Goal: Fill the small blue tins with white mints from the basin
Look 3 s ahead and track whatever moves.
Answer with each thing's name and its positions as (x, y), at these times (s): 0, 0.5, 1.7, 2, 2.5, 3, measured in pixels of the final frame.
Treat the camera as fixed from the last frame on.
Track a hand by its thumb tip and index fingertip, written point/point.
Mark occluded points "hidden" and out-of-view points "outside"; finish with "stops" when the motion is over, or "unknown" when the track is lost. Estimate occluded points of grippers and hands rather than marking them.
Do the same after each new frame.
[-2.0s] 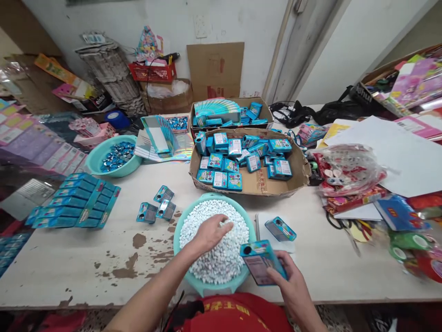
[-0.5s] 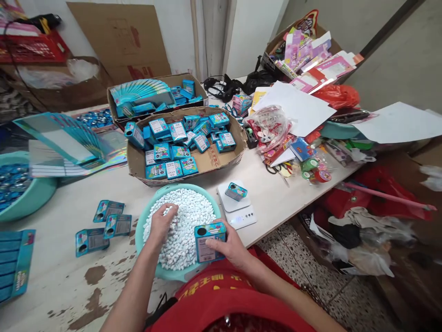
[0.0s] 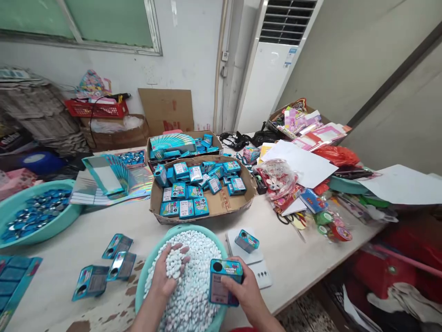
small blue tin: (225, 281) (223, 286) (225, 290) (208, 273) (197, 272) (200, 268)
handful of white mints: (174, 264) (178, 266) (179, 268) (178, 262) (182, 263) (186, 262)
left hand: (176, 247)/(179, 249) (180, 247)/(180, 250) (184, 249)/(183, 253) (180, 241)/(181, 247) (181, 240)/(182, 250) (182, 236)/(186, 245)
right hand: (222, 279)/(225, 268) (219, 277)/(224, 267) (222, 281)/(225, 269) (200, 280)/(207, 266) (190, 279)/(193, 265) (191, 274)/(196, 260)

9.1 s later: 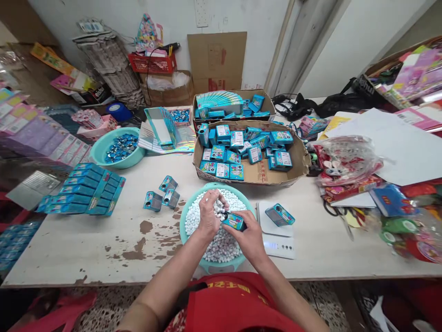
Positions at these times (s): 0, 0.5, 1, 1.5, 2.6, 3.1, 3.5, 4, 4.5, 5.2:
small blue tin: (233, 221) (232, 218) (232, 215) (232, 216) (244, 223) (280, 228) (307, 232) (336, 236) (320, 230) (320, 229)
left hand: (220, 190)/(220, 197) (221, 189)/(221, 196) (224, 188)/(223, 193) (220, 187)/(219, 193) (214, 188)/(212, 194) (219, 205)/(220, 208) (220, 207)/(221, 210) (226, 209)/(224, 207) (217, 190)/(214, 190) (217, 193)/(217, 197)
right hand: (225, 223)/(231, 213) (224, 219)/(230, 210) (223, 218)/(229, 210) (222, 218)/(228, 208) (239, 226)/(245, 215) unknown

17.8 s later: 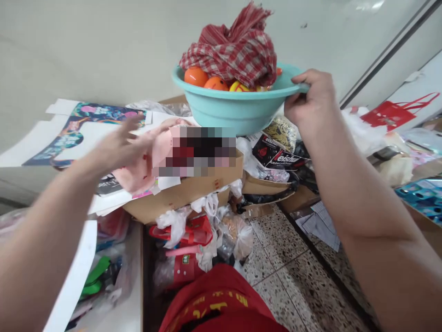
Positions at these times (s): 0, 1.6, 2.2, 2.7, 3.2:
teal basin with plaid cloth and orange toys: (238, 100) (187, 114) stops
shallow brown cardboard box: (186, 192) (200, 187) (198, 199) (192, 205) (189, 204)
left hand: (147, 140)/(137, 132) (170, 220)/(160, 216) (185, 224)/(186, 213) (189, 223)/(184, 210) (211, 219)/(214, 210)
right hand: (296, 82)/(284, 88) (217, 185)/(219, 190) (209, 182)/(207, 192) (209, 182)/(205, 190) (208, 185)/(209, 190)

